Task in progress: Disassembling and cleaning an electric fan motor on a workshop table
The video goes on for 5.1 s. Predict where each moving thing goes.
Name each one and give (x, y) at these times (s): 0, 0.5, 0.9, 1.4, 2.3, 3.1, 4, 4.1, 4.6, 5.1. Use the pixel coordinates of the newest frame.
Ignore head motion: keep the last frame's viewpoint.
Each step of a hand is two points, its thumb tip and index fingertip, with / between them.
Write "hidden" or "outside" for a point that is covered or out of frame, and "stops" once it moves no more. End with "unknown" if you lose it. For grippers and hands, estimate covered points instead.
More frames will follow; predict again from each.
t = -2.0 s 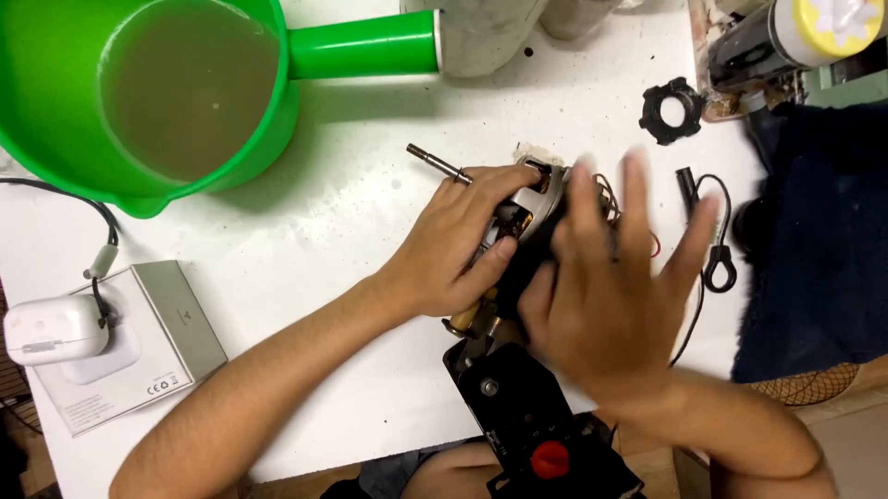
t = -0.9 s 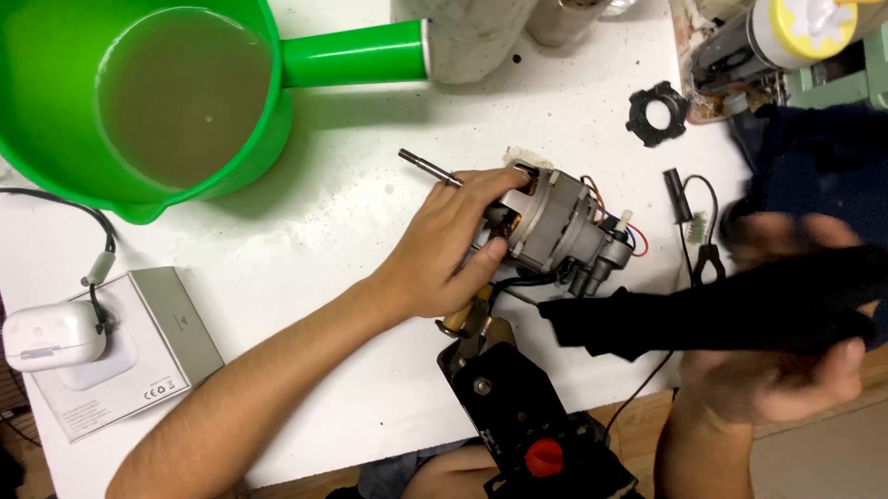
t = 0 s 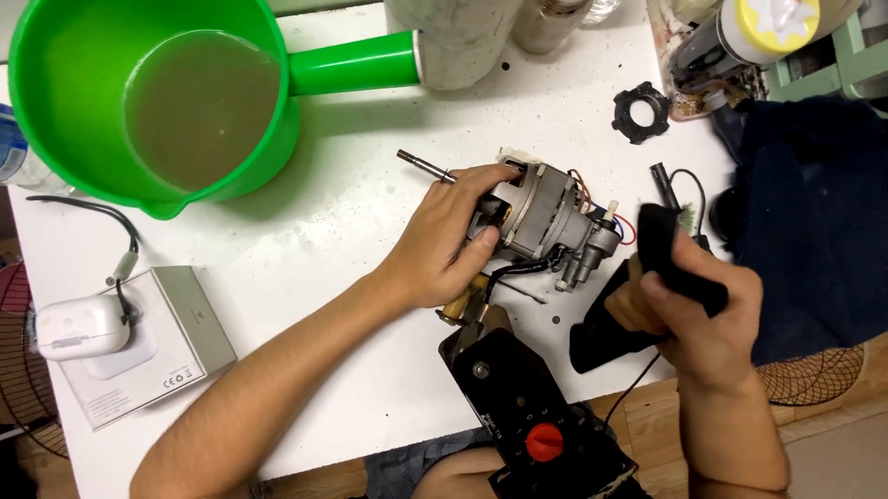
black cleaning cloth: (658, 284) (652, 267) (612, 246) (564, 257) (566, 266) (553, 268) (568, 269) stops
right hand: (637, 286)/(638, 251) (650, 257)/(636, 172) (620, 279)/(570, 247) (566, 266)/(530, 265) (528, 275)/(582, 304) (522, 276)/(576, 299) (542, 293)/(546, 280) (552, 282)/(536, 268) (552, 282)/(548, 278) (554, 276)/(547, 278)

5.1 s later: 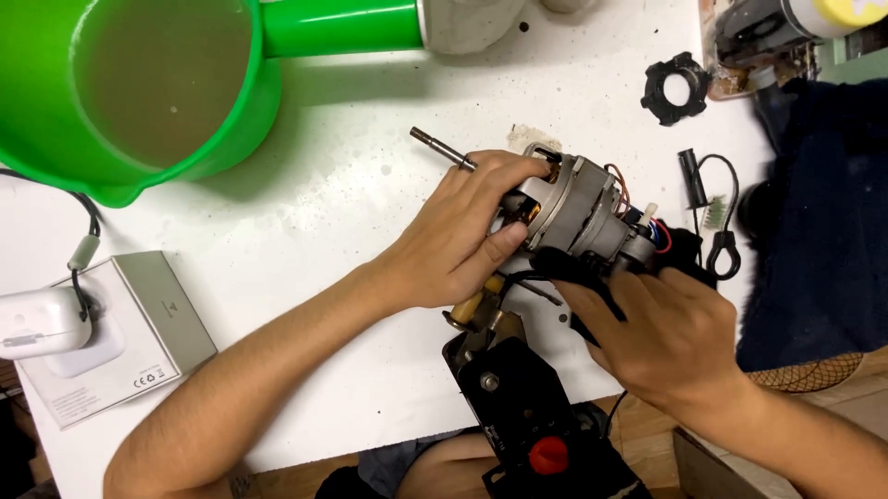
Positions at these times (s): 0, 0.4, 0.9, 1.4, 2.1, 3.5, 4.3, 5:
right hand: (571, 281)/(562, 282) (557, 284)/(603, 317) (541, 289)/(596, 317) (547, 287)/(602, 315) (556, 281)/(613, 326) (556, 287)/(603, 319) (564, 287)/(606, 316) (556, 282)/(592, 312)

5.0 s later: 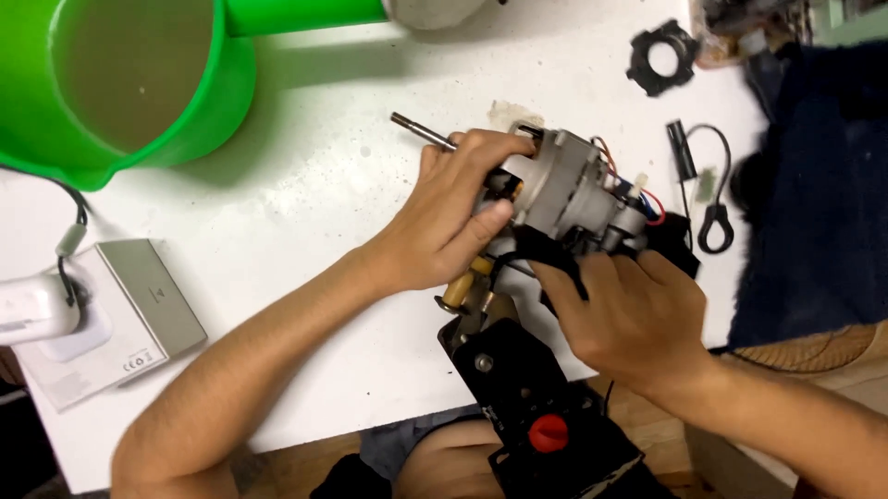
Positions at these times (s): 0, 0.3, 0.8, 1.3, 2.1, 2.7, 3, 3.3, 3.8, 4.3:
black cleaning cloth: (562, 261) (558, 265) (640, 280) (625, 272) (633, 284) (642, 280) (643, 296) (630, 315) (621, 283) (631, 253)
left hand: (503, 206)/(526, 149) (502, 210)/(526, 148) (508, 210)/(528, 146) (528, 238)/(531, 150) (526, 239)/(525, 154) (528, 246)/(525, 156) stops
right hand: (533, 261)/(572, 290) (538, 270)/(553, 275) (644, 296)/(615, 266) (616, 282)/(597, 264) (600, 294)/(587, 266) (606, 284)/(584, 258) (613, 290)/(589, 257) (599, 304)/(578, 288) (598, 282)/(585, 269) (605, 261)/(598, 244)

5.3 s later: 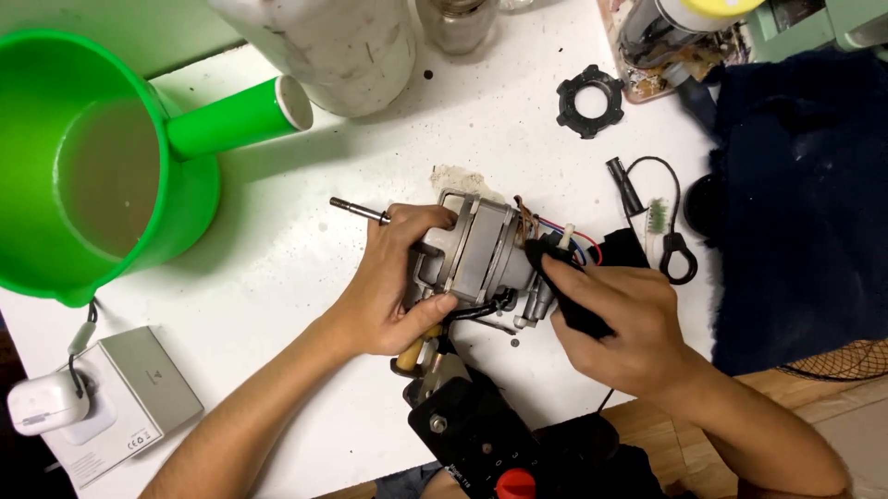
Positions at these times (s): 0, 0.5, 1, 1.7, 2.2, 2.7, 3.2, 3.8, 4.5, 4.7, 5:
black cleaning cloth: (583, 287) (565, 310) (582, 310) (562, 351) (596, 350) (596, 355) (598, 322) (588, 331) (588, 330) (594, 327) (596, 324)
right hand: (572, 293)/(537, 270) (542, 332)/(542, 296) (519, 381)/(537, 303) (501, 376)/(515, 325) (525, 326)/(506, 308) (493, 349)/(496, 315) (496, 347)/(496, 313) (491, 329)/(502, 322) (519, 308)/(511, 332) (521, 316)/(514, 327) (502, 328)/(516, 323)

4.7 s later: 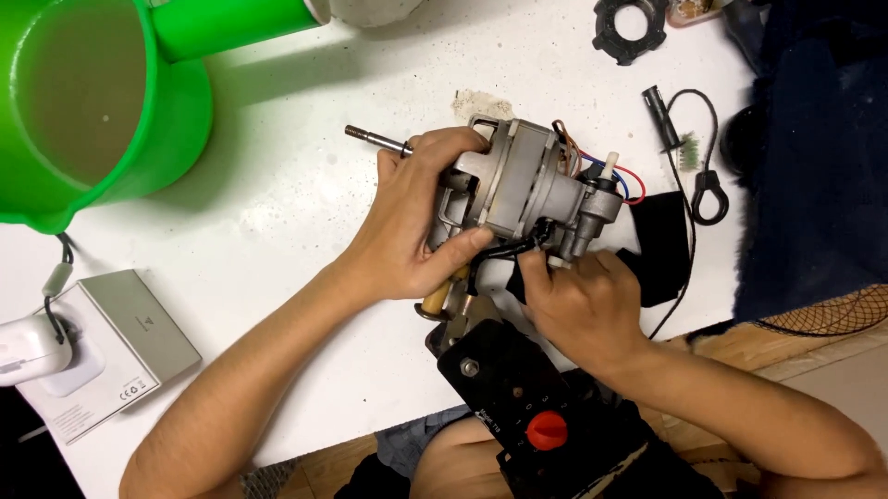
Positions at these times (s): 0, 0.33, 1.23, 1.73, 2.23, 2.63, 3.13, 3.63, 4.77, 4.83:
grey metal fan motor with attached black switch bracket: (512, 177) (516, 178) (523, 181) (519, 183) (517, 183) (522, 181) (563, 229) (542, 199) (522, 228) (524, 229)
black cleaning cloth: (652, 258) (653, 255) (676, 271) (657, 299) (604, 275) (636, 257) (681, 304) (681, 304) (630, 185) (666, 209)
left hand: (487, 230)/(479, 142) (491, 234)/(485, 144) (498, 235)/(490, 146) (495, 238)/(488, 149) (472, 212)/(485, 146) (482, 222)/(493, 154) (554, 292)/(574, 262) (600, 337)/(590, 334) (497, 307)/(531, 153) (499, 304)/(532, 151)
right hand: (551, 259)/(544, 270) (529, 273)/(546, 266) (655, 258)/(641, 216) (645, 283)/(633, 230) (595, 267)/(587, 234) (573, 257)/(622, 146) (531, 281)/(572, 177) (539, 247)/(550, 153) (627, 205)/(636, 152) (663, 222)/(673, 189)

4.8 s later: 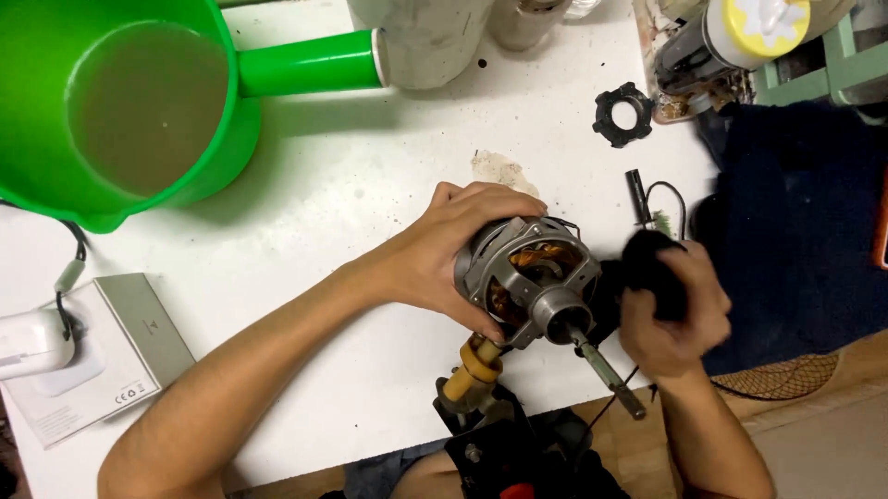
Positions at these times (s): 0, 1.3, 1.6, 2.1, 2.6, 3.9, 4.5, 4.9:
grey metal fan motor with attached black switch bracket: (527, 277) (530, 277) (535, 276) (530, 277) (530, 275) (470, 262) (462, 289) (465, 327)
black cleaning cloth: (645, 273) (653, 319) (660, 318) (674, 322) (674, 322) (616, 336) (643, 330) (500, 313)
left hand: (498, 341)/(539, 212) (501, 339)/(536, 214) (499, 341)/(538, 216) (498, 340)/(535, 214) (497, 338)/(535, 214) (501, 336)/(457, 213) (468, 356)/(454, 240) (482, 392)/(478, 271)
right hand: (640, 283)/(650, 256) (578, 361)/(560, 348) (580, 390)/(588, 346) (528, 342)/(548, 347) (549, 364)/(581, 378) (586, 356)/(604, 295) (669, 324)/(680, 318) (484, 332)/(474, 298)

